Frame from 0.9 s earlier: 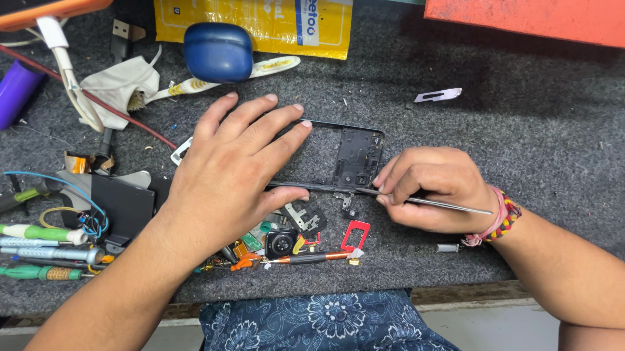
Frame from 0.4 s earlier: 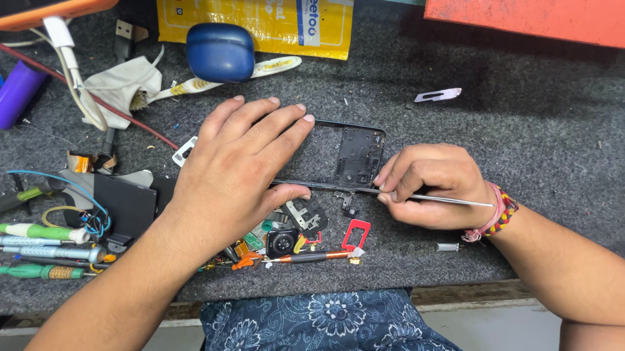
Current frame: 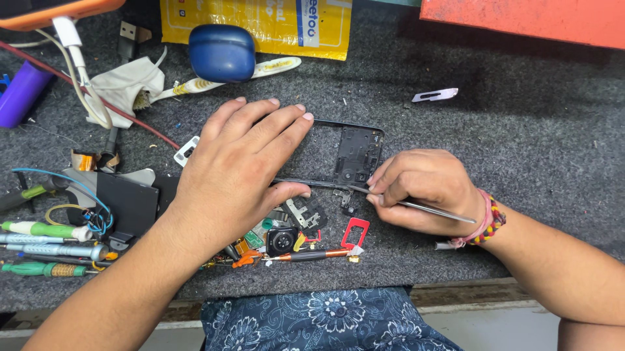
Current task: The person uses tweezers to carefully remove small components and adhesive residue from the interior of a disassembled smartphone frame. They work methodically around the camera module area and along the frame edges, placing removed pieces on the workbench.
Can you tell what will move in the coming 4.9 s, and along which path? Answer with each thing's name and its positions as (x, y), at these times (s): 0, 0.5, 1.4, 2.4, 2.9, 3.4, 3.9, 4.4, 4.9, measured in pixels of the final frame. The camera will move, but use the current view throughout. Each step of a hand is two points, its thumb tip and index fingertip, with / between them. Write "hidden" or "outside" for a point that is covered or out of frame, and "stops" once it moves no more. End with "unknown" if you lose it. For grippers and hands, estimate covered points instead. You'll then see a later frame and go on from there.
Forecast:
metal tweezers: (412, 205) (397, 209) (409, 198) (409, 211) (400, 215) (396, 220) (395, 216) (414, 213) (436, 204)
right hand: (373, 207)/(393, 204) (361, 210)/(379, 207) (370, 201)/(390, 198) (368, 209)/(389, 207) (364, 212)/(379, 208) (371, 215)/(374, 210) (372, 212)/(374, 206) (373, 195)/(392, 201) (393, 191)/(414, 196)

